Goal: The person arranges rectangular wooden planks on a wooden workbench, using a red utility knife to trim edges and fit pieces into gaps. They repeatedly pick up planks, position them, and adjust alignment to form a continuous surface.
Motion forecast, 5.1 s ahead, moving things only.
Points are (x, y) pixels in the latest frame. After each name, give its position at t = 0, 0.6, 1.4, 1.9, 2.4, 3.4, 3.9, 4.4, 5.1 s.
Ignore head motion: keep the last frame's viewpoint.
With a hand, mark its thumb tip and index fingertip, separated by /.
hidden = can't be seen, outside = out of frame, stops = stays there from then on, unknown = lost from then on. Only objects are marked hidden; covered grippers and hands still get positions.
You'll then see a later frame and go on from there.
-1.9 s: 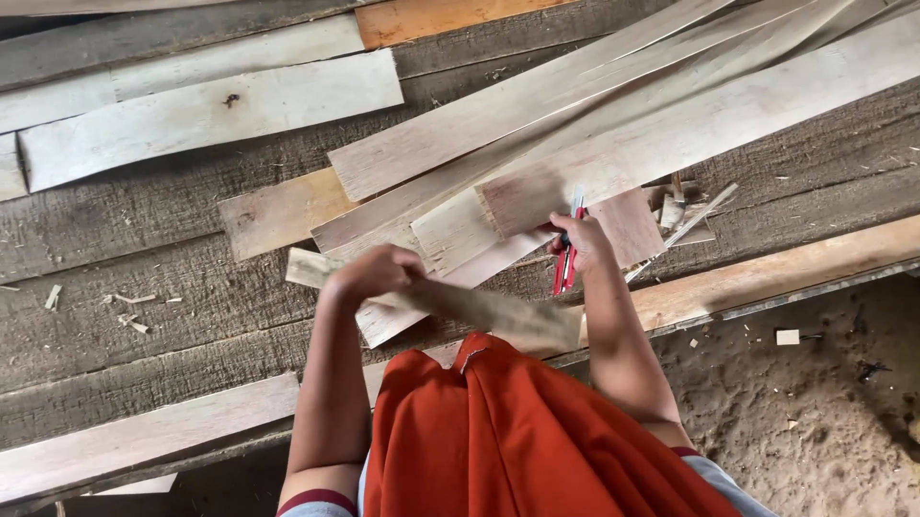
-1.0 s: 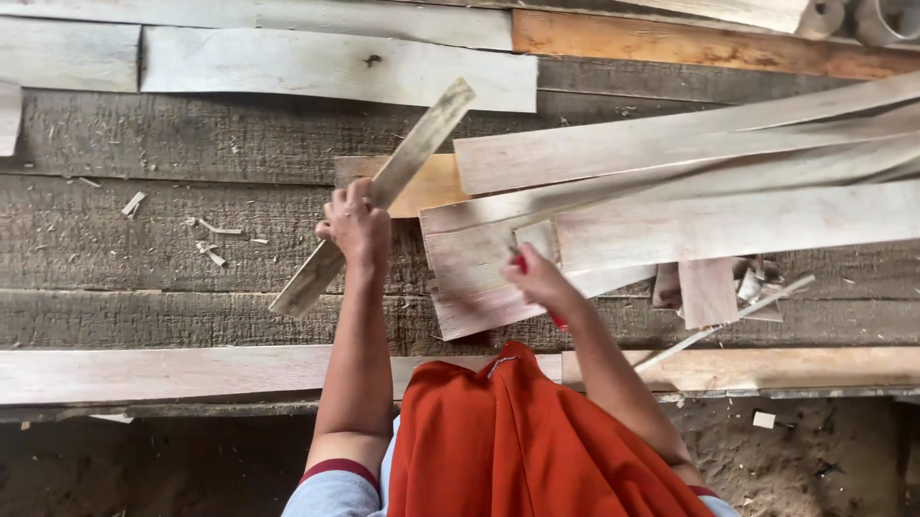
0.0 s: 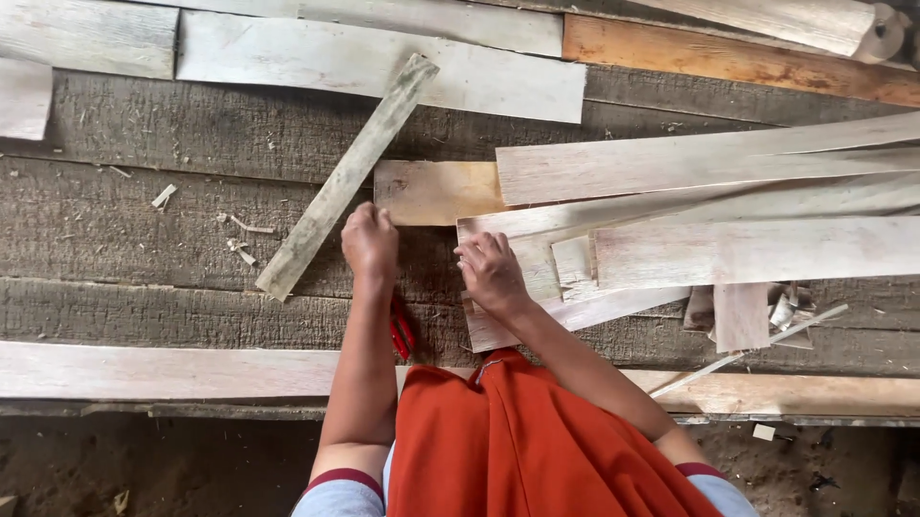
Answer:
bundle of pale veneer strips: (712, 241) (709, 247) (732, 247) (751, 224) (741, 221) (759, 212) (781, 220) (820, 240) (871, 297)
long split pinkish veneer strip: (733, 158) (733, 158) (777, 162) (815, 150) (816, 149) (772, 167) (792, 174) (854, 147) (782, 141)
left hand: (385, 219)/(382, 220) (393, 207)/(380, 204) (467, 211)/(502, 217) (446, 221)/(462, 220) (466, 264)/(460, 277) (426, 225)/(401, 206) (467, 236)/(442, 217) (518, 243)/(498, 224) (622, 279)/(614, 262)
right hand: (464, 264)/(461, 255) (563, 260)/(568, 255) (675, 301)/(660, 308) (671, 269)/(651, 255) (663, 263)/(644, 250) (667, 266)/(680, 251) (702, 279)/(723, 264) (751, 302)/(763, 286) (803, 321)/(779, 325)

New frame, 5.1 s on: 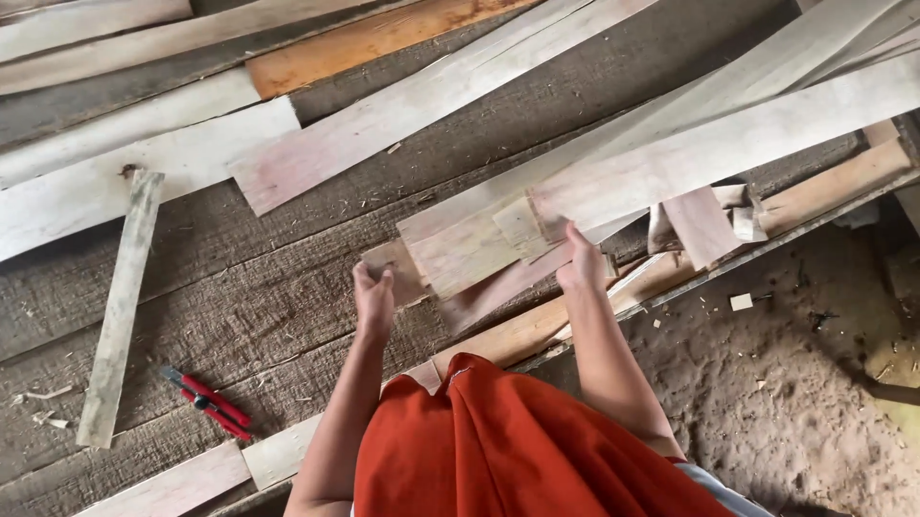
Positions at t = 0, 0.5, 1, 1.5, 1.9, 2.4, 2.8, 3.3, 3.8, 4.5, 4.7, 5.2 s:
flat wooden straightedge: (122, 306) (122, 306) (122, 306) (122, 306) (122, 306) (122, 306) (122, 306) (122, 306) (122, 306) (122, 306) (143, 330) (250, 345)
red utility knife: (210, 404) (210, 404) (210, 404) (210, 404) (210, 404) (210, 404) (210, 404) (210, 404) (210, 404) (213, 351) (200, 347) (223, 367)
bundle of pale veneer strips: (683, 155) (682, 160) (694, 157) (682, 186) stops
long split pinkish veneer strip: (453, 83) (453, 83) (453, 83) (502, 11) (486, 27) (490, 99) (473, 163) (416, 212) (291, 248) (199, 274) (206, 270) (203, 250)
left hand: (392, 272)/(379, 260) (420, 276)/(417, 262) (459, 267)/(456, 266) (368, 126)/(344, 106) (366, 120)/(354, 115) (340, 175)/(330, 182) (337, 227)/(328, 237) (288, 272)/(279, 282) (193, 304)/(193, 288) (117, 329)/(122, 305) (115, 324)/(126, 302) (105, 319)/(105, 294)
right hand: (569, 225)/(572, 235) (550, 240)/(568, 273) (476, 194)/(479, 194) (446, 180)/(447, 173) (428, 110)/(444, 110) (415, 186)/(421, 183) (455, 270)/(437, 262) (406, 271)/(398, 250) (231, 406)/(234, 392) (179, 393)/(187, 384) (172, 392)/(179, 385) (212, 388)/(212, 379)

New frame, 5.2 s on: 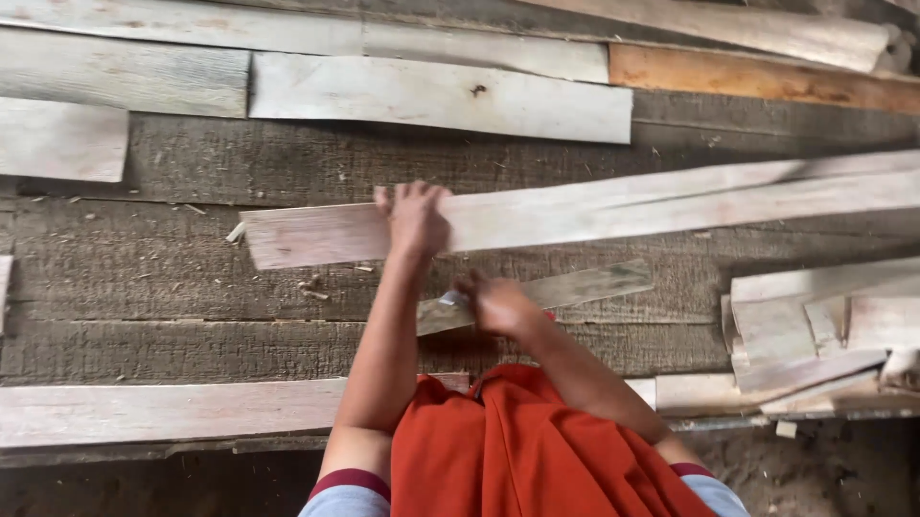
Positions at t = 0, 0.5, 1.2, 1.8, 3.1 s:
flat wooden straightedge: (529, 297) (587, 296) (644, 277) (782, 241) (686, 259)
red utility knife: (496, 306) (565, 287) (677, 291) (784, 294) (695, 261)
long split pinkish veneer strip: (611, 208) (621, 211) (666, 210) (635, 207) (650, 214)
left hand: (440, 220)/(452, 197) (479, 237)/(477, 203) (568, 209)/(572, 173) (639, 239)/(631, 183) (647, 228)/(644, 193)
right hand: (478, 321)/(476, 311) (567, 312)/(559, 272) (651, 280)/(653, 270) (762, 248)/(778, 241) (673, 265)/(711, 229)

